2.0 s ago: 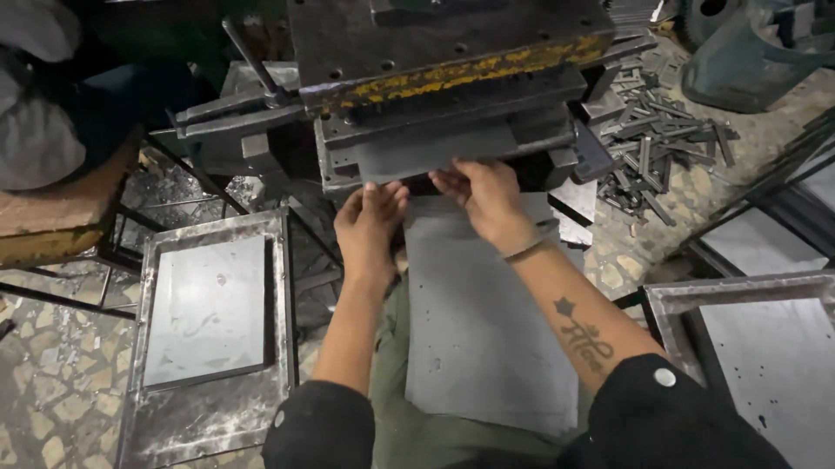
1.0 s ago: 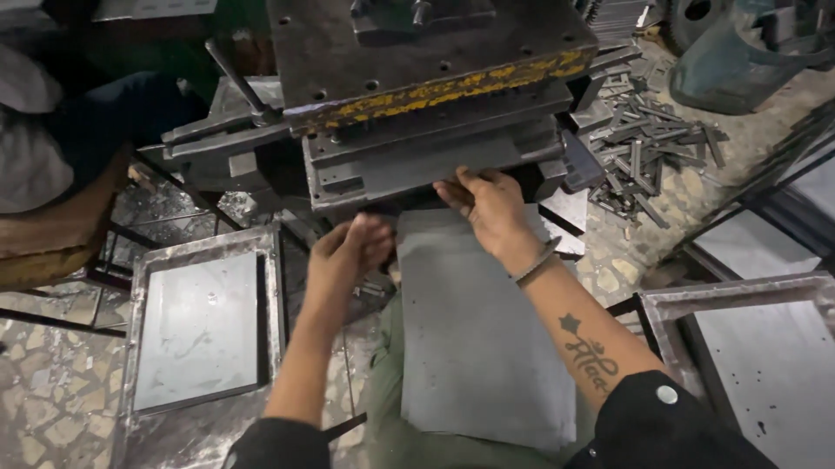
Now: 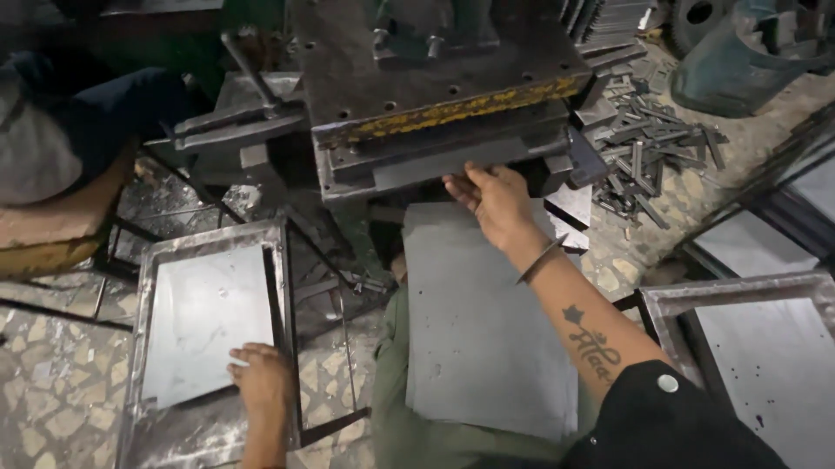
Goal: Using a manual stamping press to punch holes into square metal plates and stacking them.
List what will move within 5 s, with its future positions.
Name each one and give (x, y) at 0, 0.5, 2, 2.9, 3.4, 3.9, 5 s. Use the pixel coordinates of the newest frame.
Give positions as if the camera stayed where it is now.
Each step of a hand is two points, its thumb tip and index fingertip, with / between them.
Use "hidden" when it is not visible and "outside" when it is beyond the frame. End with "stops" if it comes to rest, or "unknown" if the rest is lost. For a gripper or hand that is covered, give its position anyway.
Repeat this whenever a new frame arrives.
square metal plate: (449, 163) (441, 197) (484, 335) (484, 335) (484, 335) hidden hidden
square metal plate: (210, 323) (143, 330) (442, 164) (441, 164) (444, 164) (487, 344) (487, 344)
square metal plate: hidden (214, 308) (214, 308) (220, 329) (214, 330) hidden (434, 164)
left hand: (268, 364)/(245, 345) (92, 444)/(105, 435) (374, 191)/(379, 192) (291, 356)/(243, 352) (246, 378)/(232, 357) unknown
right hand: (474, 168)/(470, 173) (469, 256)/(461, 264) (467, 156)/(472, 160) (475, 162)/(467, 168) (475, 168)/(468, 171) (482, 397)/(463, 402) (451, 160)/(454, 167)

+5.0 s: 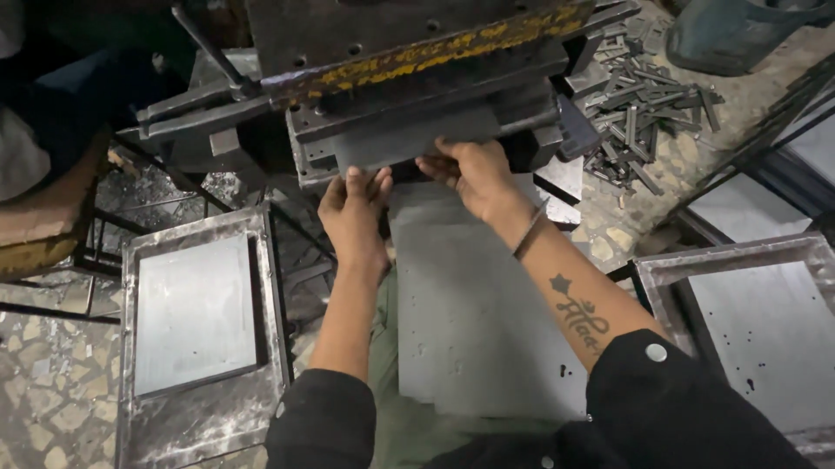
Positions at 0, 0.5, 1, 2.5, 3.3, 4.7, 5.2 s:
square metal plate: (417, 141) (425, 137) (424, 139) (479, 276) (481, 325) stops
square metal plate: (196, 314) (196, 314) (196, 314) (216, 325) (388, 217) (410, 131) (415, 135)
left hand: (350, 170)/(357, 170) (362, 167)/(369, 167) (360, 178)/(378, 194) (279, 370)/(254, 351) (351, 290)/(343, 269) (359, 169)/(375, 171) (361, 169)/(380, 176)
right hand: (437, 138)/(441, 146) (450, 136)/(456, 142) (452, 139)/(458, 144) (526, 362)/(511, 381) (450, 286)/(435, 292) (453, 134)/(461, 140) (453, 133)/(463, 141)

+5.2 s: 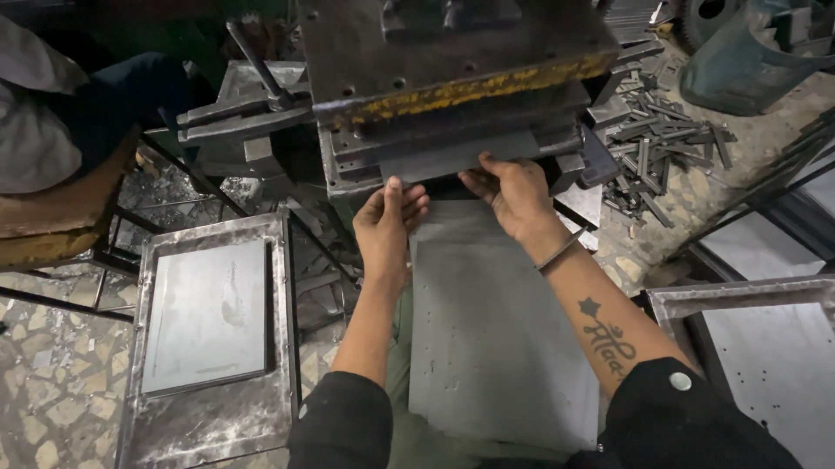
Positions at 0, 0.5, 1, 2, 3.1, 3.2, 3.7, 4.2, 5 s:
square metal plate: (459, 156) (466, 167) (493, 347) stops
square metal plate: (207, 314) (207, 314) (207, 314) (174, 318) (385, 256) (420, 221) (437, 163) (463, 163) (455, 163)
left hand: (391, 182)/(408, 189) (402, 217)/(408, 225) (211, 314)/(181, 318) (198, 298)/(155, 304) (371, 292)/(406, 292) (380, 248)/(395, 235) (370, 188)/(379, 186) (384, 188)/(387, 187) (305, 353)/(257, 332)
right hand: (482, 152)/(490, 160) (491, 166)/(490, 172) (562, 405)/(544, 450) (556, 356)/(540, 383) (474, 308)/(460, 308) (485, 248)/(473, 257) (460, 163)/(463, 165) (471, 160)/(475, 164) (477, 163)/(479, 171)

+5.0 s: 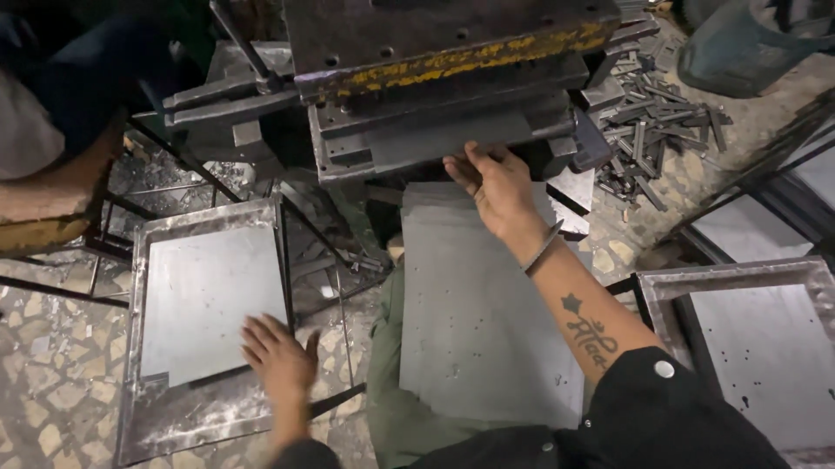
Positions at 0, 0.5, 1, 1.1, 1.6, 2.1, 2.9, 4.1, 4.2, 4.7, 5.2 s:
square metal plate: (449, 141) (458, 136) (485, 246) (512, 321) (512, 321) (512, 321) (512, 321) (512, 321) hidden hidden hidden
square metal plate: (219, 304) (222, 303) (315, 272) (335, 265) (444, 149) (441, 137) (463, 138) (452, 205) (469, 260) (506, 331) (506, 331)
square metal plate: hidden (205, 305) (205, 305) (205, 305) (205, 305) (205, 305) (205, 305) (201, 323) (189, 322) (153, 338) (370, 259)
left hand: (303, 336)/(254, 315) (252, 361)/(242, 339) unknown
right hand: (474, 144)/(477, 153) (479, 142)/(475, 145) (495, 317)/(480, 356) (477, 360)/(462, 363) (460, 163)/(453, 177) (452, 137)/(457, 143) (478, 138)/(477, 142) (507, 279)/(488, 304) (514, 330)/(503, 362) (494, 335)/(482, 360) (457, 386)/(442, 349)

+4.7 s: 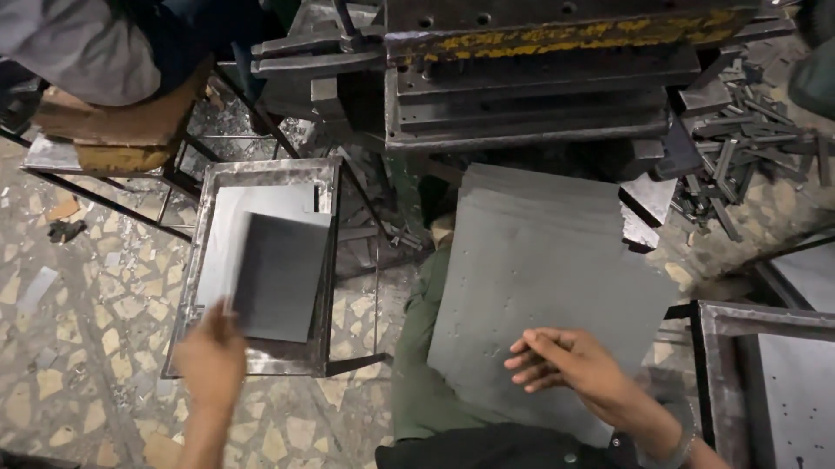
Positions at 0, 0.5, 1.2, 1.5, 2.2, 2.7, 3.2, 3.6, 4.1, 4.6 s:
square metal plate: (235, 267) (452, 222) (514, 128) (527, 126) (529, 131) (534, 128) (543, 132) (578, 245) (578, 333) (578, 333)
square metal plate: (280, 278) (280, 278) (280, 278) (280, 278) (280, 278) (280, 278) (280, 278) (284, 277) (262, 274) (441, 222)
left hand: (227, 329)/(221, 300) (332, 334)/(336, 319) (430, 151)/(434, 151) (438, 151)/(442, 153) (375, 223)/(372, 221) (317, 330)/(266, 317) (321, 331)/(270, 318) (320, 333)/(268, 326) (220, 318)/(235, 324) (419, 321)/(427, 315)
right hand: (531, 334)/(514, 357) (488, 376)/(476, 338) (521, 134)/(523, 144) (530, 134)/(527, 145) (538, 133)/(539, 138) (542, 138)/(536, 137) (549, 140)/(539, 145) (568, 353)/(542, 367) (551, 341)/(526, 353) (493, 353)/(481, 333)

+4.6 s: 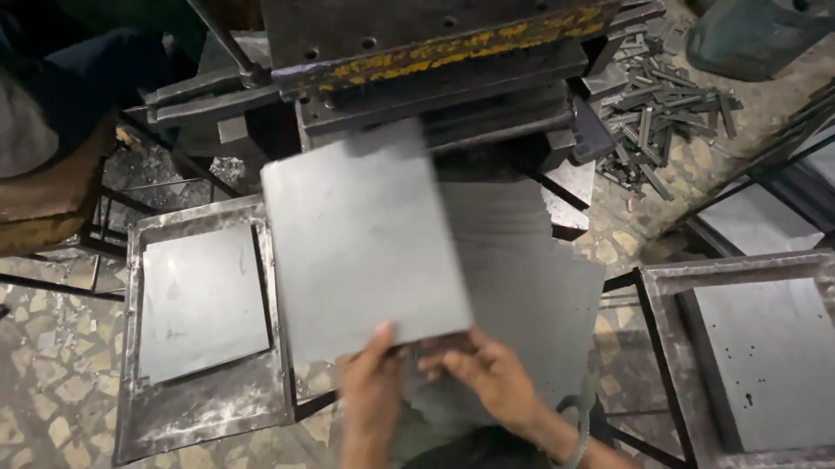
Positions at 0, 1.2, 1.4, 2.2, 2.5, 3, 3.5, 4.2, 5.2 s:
square metal plate: (365, 241) (442, 133) (441, 131) (447, 139) (463, 191) (506, 335) hidden hidden hidden
stack of punched metal plates: hidden hidden hidden hidden hidden (489, 336) (483, 331) (511, 347) (537, 332)
left hand: (376, 338)/(384, 330) (375, 163)/(369, 171) (372, 161)/(378, 167) (382, 169)/(398, 180) (337, 253)/(350, 254) (420, 295)/(400, 271) (437, 271)/(398, 250) (434, 313)/(410, 291) (405, 337)/(397, 257)
right hand: (450, 357)/(437, 339) (482, 127)/(489, 136) (482, 125)/(490, 134) (490, 129)/(490, 136) (516, 269)/(507, 242) (623, 319)/(620, 302) (552, 265)/(559, 267) (604, 339)/(606, 323) (603, 317)/(626, 269)

